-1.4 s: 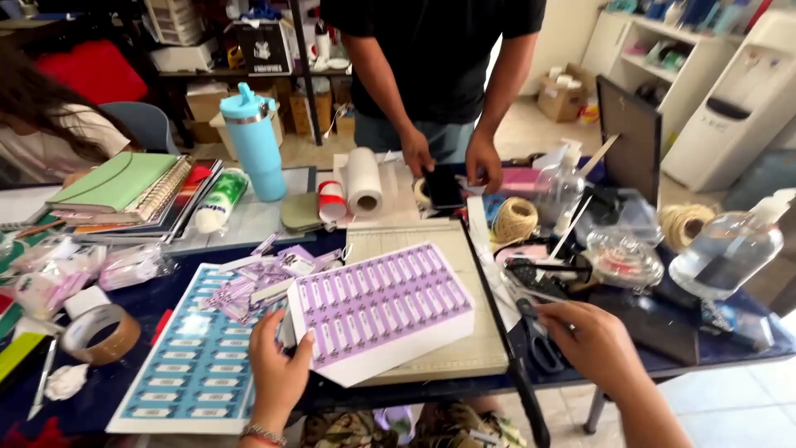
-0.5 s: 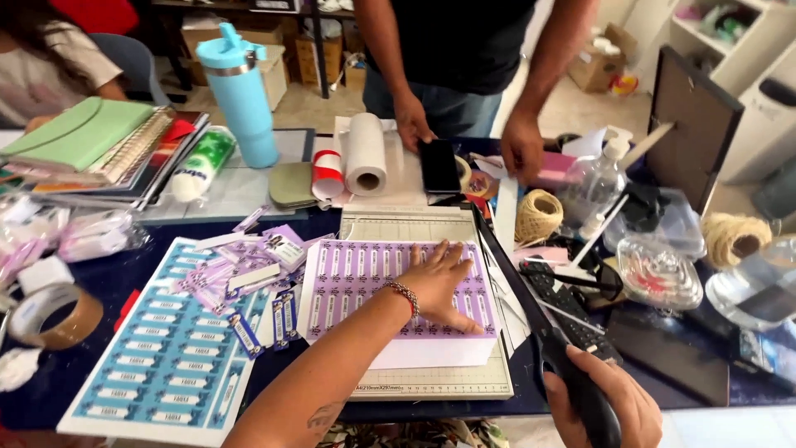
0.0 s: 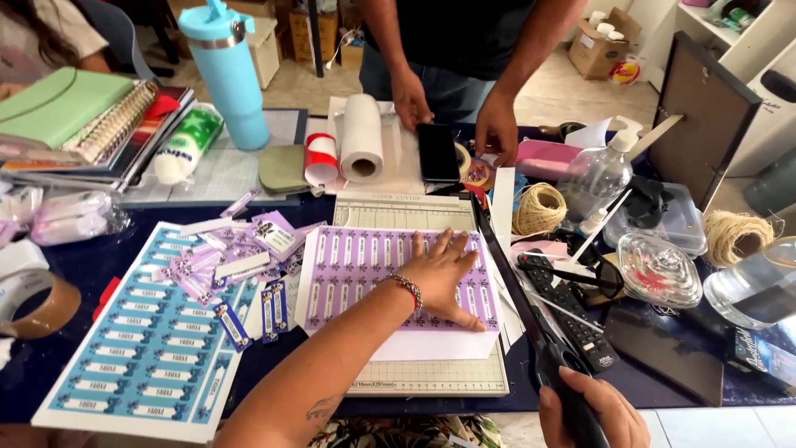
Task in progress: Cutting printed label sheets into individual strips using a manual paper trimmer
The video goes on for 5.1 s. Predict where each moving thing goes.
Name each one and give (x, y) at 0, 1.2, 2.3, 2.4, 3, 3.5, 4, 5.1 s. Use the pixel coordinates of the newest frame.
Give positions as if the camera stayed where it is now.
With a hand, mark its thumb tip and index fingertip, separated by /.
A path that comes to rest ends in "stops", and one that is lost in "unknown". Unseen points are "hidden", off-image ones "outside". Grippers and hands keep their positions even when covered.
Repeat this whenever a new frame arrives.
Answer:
black paper trimmer blade arm: (535, 324) (528, 332) (521, 340) (519, 338) (507, 357) (525, 338) (530, 334) (505, 334)
right hand: (550, 382)/(568, 374) (540, 397)/(556, 387) (534, 401)/(555, 392) (532, 399)/(551, 393) (514, 424)/(531, 423) (535, 399)/(562, 386) (545, 389)/(566, 369) (516, 433)/(531, 380)

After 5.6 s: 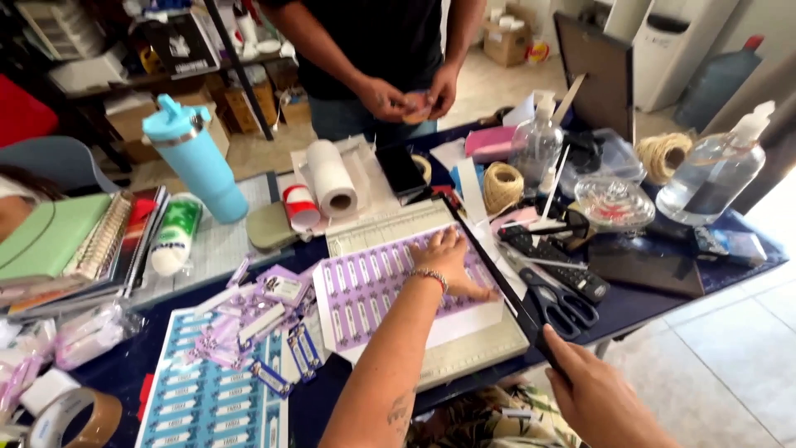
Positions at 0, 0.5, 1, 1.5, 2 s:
purple label sheet: (408, 291) (407, 290) (406, 291) (393, 319) (391, 319)
black paper trimmer blade arm: (511, 296) (510, 301) (509, 304) (517, 275) (525, 276)
left hand: (500, 299)/(465, 235) (500, 300)/(465, 238) (497, 299)/(464, 237) (488, 305)/(443, 253) (486, 319)/(500, 313)
right hand: (549, 374)/(548, 327) (545, 375)/(543, 327) (542, 384)/(541, 336) (570, 339)/(562, 306) (560, 332)/(563, 301)

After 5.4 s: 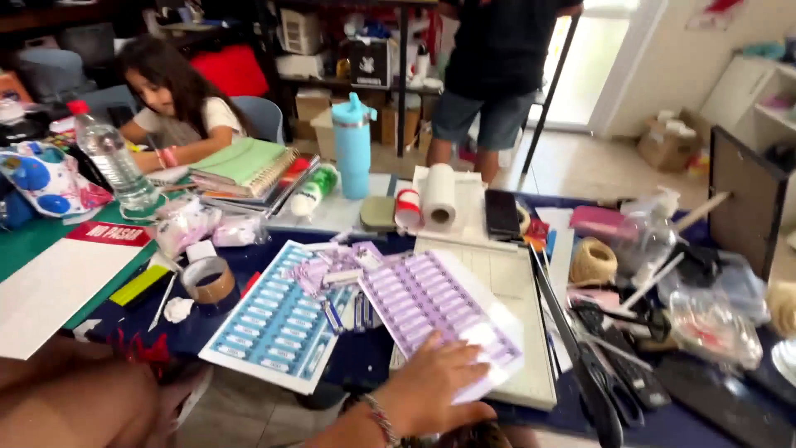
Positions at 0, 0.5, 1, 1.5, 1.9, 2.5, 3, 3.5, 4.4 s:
purple label sheet: (438, 320) (457, 321) (457, 311) (474, 307) (472, 306) (482, 304) stops
black paper trimmer blade arm: (571, 345) (571, 345) (571, 345) (567, 333) (564, 333) (587, 312) stops
left hand: (488, 418)/(484, 370) (491, 430)/(482, 365) (509, 367)/(536, 311) (532, 349)/(531, 294) (530, 345)/(530, 292) (534, 249)/(550, 264) (544, 283)/(565, 301) (543, 289)/(539, 277) (551, 279)/(565, 295)

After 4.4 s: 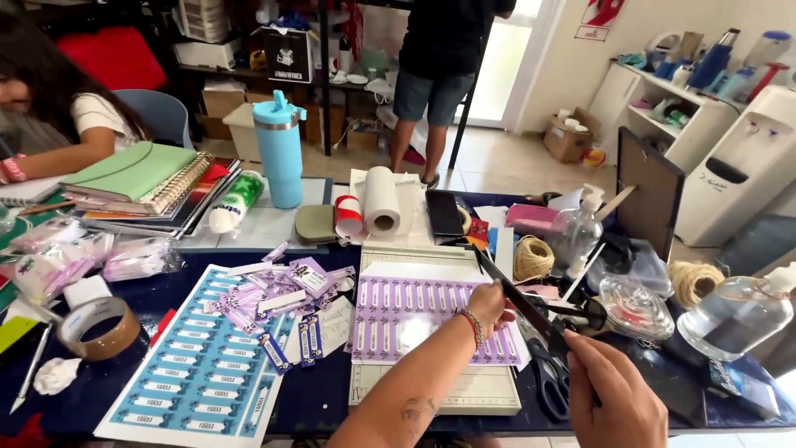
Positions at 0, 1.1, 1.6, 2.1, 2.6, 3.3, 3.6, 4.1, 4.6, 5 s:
black paper trimmer blade arm: (537, 321) (534, 326) (525, 326) (521, 332) stops
left hand: (497, 283)/(511, 297) (502, 332)/(482, 293) (503, 353)/(486, 293) stops
right hand: (579, 357)/(568, 335) (576, 369)/(561, 346) (569, 385)/(549, 366) (567, 403)/(544, 380) (561, 406)/(542, 383) (558, 405)/(541, 388) stops

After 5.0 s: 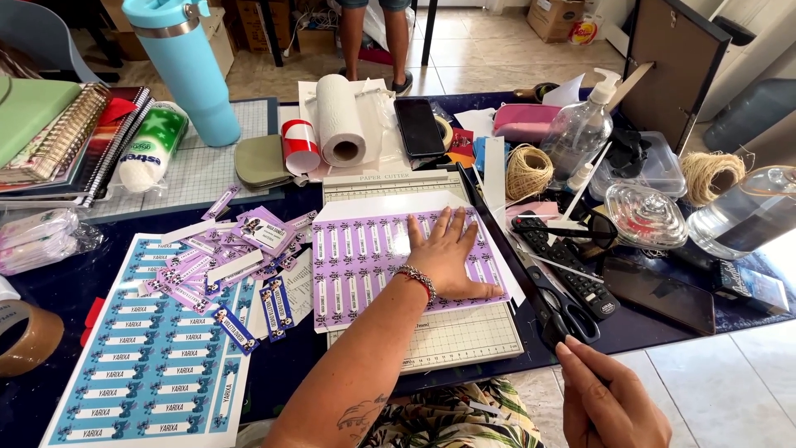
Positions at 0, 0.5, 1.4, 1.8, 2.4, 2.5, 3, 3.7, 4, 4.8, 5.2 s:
purple label sheet: (409, 263) (410, 260) (413, 268) (417, 270) (418, 268) (419, 274) (417, 272) (412, 302) (418, 311) (409, 324) (416, 328)
black paper trimmer blade arm: (521, 276) (522, 278) (521, 283) (522, 293) (517, 299) (516, 308) (537, 298) (584, 277) (584, 234) (588, 226) (593, 229)
left hand: (506, 294)/(476, 223) (504, 294)/(476, 222) (508, 303)/(478, 225) (512, 304)/(480, 227) (514, 304)/(482, 225) (513, 304)/(482, 225) (510, 297)/(482, 229) (503, 286)/(456, 240) (442, 245)/(400, 220) (466, 160)/(478, 182) (445, 337)/(455, 251)
right hand: (570, 363)/(561, 347) (573, 363)/(560, 349) (562, 383)/(564, 338) (553, 389)/(559, 344) (545, 396)/(551, 357) (539, 400)/(546, 362) (572, 383)/(574, 374) (607, 339)/(634, 297) (626, 278)/(657, 226) (636, 251)/(683, 210) (635, 248)/(685, 205)

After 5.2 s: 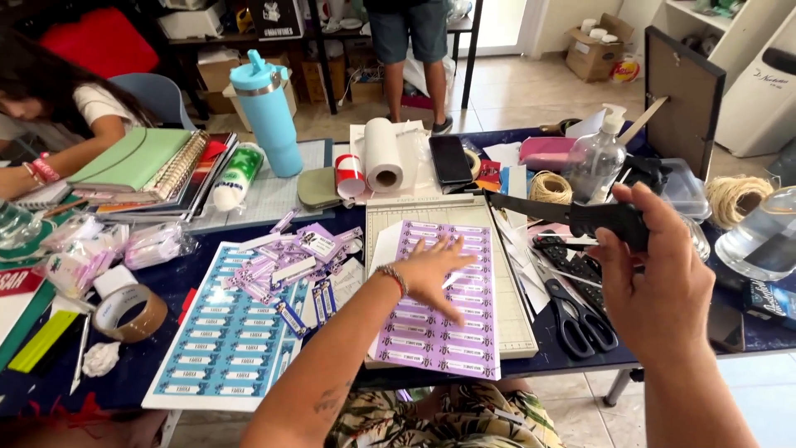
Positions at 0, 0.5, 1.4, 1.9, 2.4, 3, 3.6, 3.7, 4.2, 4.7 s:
purple label sheet: (435, 299) (458, 273) (469, 259) (468, 256) (466, 256) (467, 256) (466, 271) stops
black paper trimmer blade arm: (575, 217) (572, 183) (572, 193) (568, 242) (564, 253) (563, 261) (559, 268) stops
left hand: (466, 322)/(478, 255) (505, 300)/(497, 230) (519, 284)/(500, 219) (518, 282)/(500, 218) (517, 281)/(500, 217) (519, 281)/(500, 215) (532, 313)/(516, 264) stops
right hand: (611, 231)/(641, 192) (611, 188)/(644, 142) (608, 213)/(653, 173) (608, 286)/(639, 254) (602, 305)/(624, 281) (599, 316)/(621, 301) (589, 319)/(617, 305) stops

